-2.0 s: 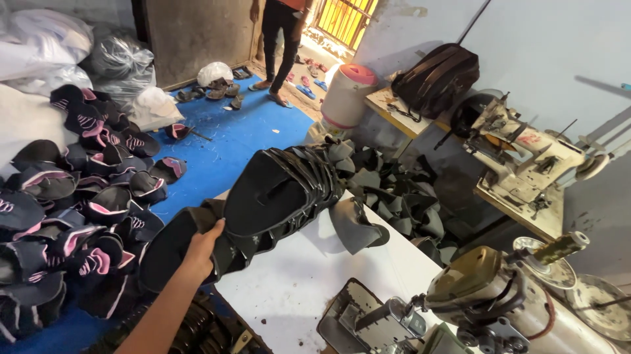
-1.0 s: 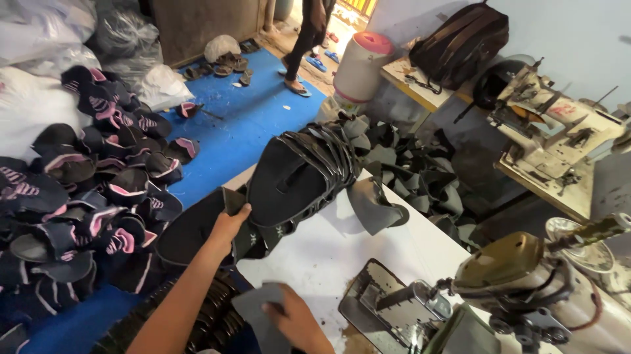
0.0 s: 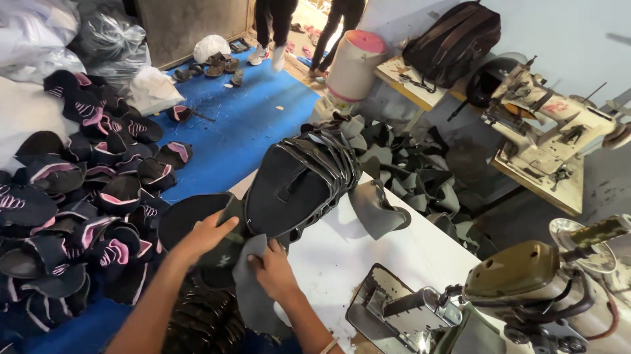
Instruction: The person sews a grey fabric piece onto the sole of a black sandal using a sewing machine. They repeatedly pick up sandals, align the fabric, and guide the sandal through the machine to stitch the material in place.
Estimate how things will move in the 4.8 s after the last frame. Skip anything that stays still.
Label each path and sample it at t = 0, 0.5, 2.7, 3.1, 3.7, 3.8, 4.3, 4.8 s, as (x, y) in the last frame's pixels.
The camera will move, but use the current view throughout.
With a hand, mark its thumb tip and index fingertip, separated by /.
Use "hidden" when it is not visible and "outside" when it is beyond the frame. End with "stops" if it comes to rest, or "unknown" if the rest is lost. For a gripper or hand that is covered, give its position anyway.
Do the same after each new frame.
black shoe upper with green trim: (202, 234) (185, 244) (354, 293) (363, 332) (354, 323) (354, 319) (361, 336) outside
grey fabric piece: (258, 290) (257, 291) hidden hidden outside outside outside outside
left hand: (235, 217)/(237, 212) (186, 229)/(197, 224) (322, 307)/(305, 285) outside/(366, 352) outside outside outside outside
right hand: (250, 259)/(254, 244) (259, 250)/(261, 233) unknown

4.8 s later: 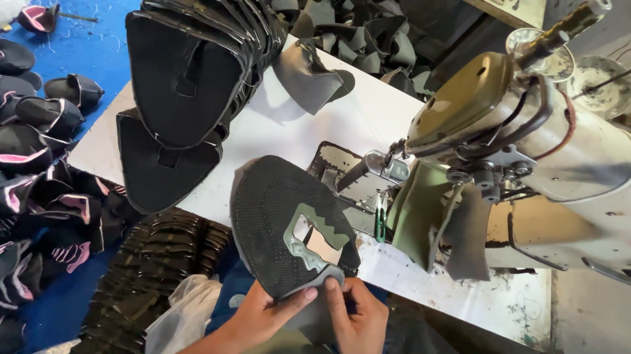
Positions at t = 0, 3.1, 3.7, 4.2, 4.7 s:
black shoe upper with green trim: (291, 226) (352, 124) (327, 151) (323, 138) (336, 120)
grey fabric piece: (315, 307) (375, 165) (362, 205) (360, 211) (338, 180)
left hand: (311, 295)/(317, 276) (376, 164)/(357, 143) (347, 206)/(365, 190) (362, 209)/(379, 193) (336, 179)/(368, 160)

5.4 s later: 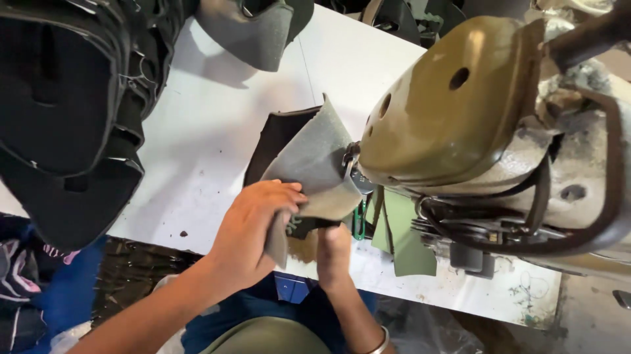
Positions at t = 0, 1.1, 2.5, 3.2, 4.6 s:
black shoe upper with green trim: (274, 143) (288, 146) (271, 148) hidden (277, 154)
grey fabric piece: (311, 175) (318, 181) (309, 158) (312, 193) (323, 150)
left hand: (294, 228)/(292, 213) (317, 227)/(332, 210) (332, 205)/(342, 189) (339, 251)/(352, 229) (322, 211)/(334, 193)
right hand: (319, 229)/(309, 215) (294, 248)/(290, 232) (313, 226)/(304, 216) (356, 224)/(353, 218) (312, 215)/(311, 191)

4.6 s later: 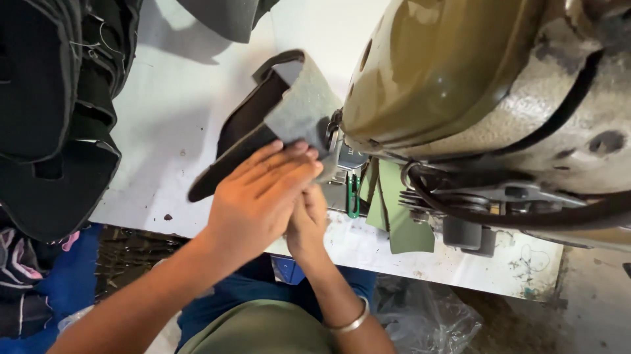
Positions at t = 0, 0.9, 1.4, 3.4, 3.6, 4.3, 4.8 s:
black shoe upper with green trim: (248, 123) (245, 107) (237, 149) (274, 10) (319, 35) (294, 47) (294, 47)
grey fabric piece: (301, 116) (285, 102) (269, 126) outside (279, 22) (256, 56) (256, 56)
grey fabric piece: hidden hidden hidden hidden hidden (399, 210) (287, 301)
left hand: (300, 183)/(311, 161) (305, 165)/(313, 148) (321, 188)/(320, 159) (281, 49)/(297, 15) (303, 90)/(290, 36) (264, 263)/(250, 231) (247, 303)/(244, 289)
right hand: (295, 191)/(293, 165) (292, 192)/(284, 175) (325, 208)/(315, 194) unknown

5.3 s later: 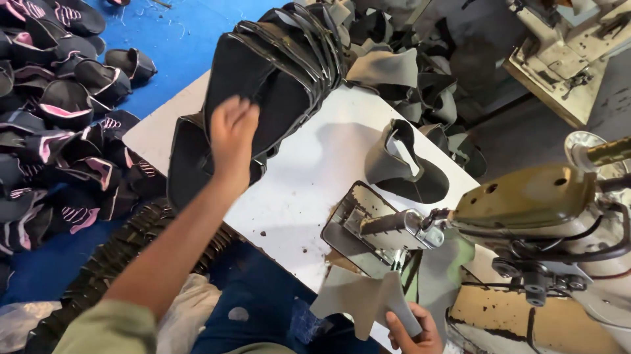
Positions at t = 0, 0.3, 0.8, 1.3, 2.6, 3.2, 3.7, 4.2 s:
black shoe upper with green trim: (258, 93) (246, 93) (291, 242) (323, 257) (408, 196) (412, 189) (411, 186) (393, 187)
grey fabric piece: (365, 298) (380, 313) (360, 353) outside (367, 258) (371, 227) (362, 230) (405, 242)
left hand: (253, 113)/(243, 101) (271, 52)/(264, 44) (309, 287)/(313, 279) (324, 327)/(333, 309) (403, 234)/(415, 220) (397, 219)/(408, 214) (399, 215)/(408, 208) (412, 232)/(414, 217)
right hand: (392, 318)/(402, 307) (415, 328)/(416, 317) (382, 335)/(380, 325) (361, 332)/(359, 333) (399, 252)/(411, 241) (548, 350)/outside outside unknown

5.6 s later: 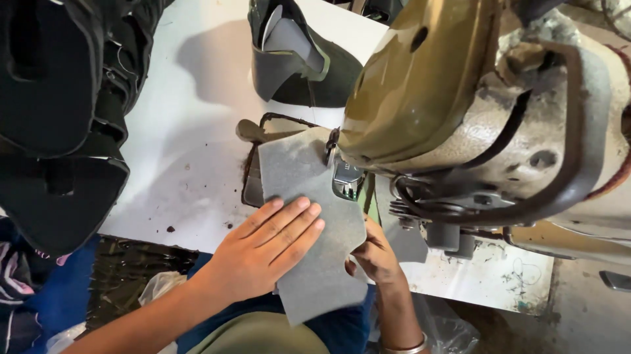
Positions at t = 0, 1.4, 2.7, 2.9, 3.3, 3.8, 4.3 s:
black shoe upper with green trim: (258, 132) (266, 115) (277, 97) (262, 106) (237, 135) (234, 127) hidden
grey fabric piece: (311, 221) (296, 146) (301, 129) (290, 137) (280, 148) (280, 137) (272, 170)
left hand: (294, 246)/(316, 220) (298, 198)/(265, 175) (283, 174)/(298, 162) (290, 189)/(303, 172) (291, 207)/(307, 180) (297, 195)/(309, 166) (279, 227)/(289, 204)
right hand: (355, 251)/(337, 216) (331, 197)/(318, 206) (255, 205)/(249, 187) (273, 212)/(269, 200) (289, 222)/(277, 213) (293, 217)/(289, 204) (309, 213)/(312, 197)

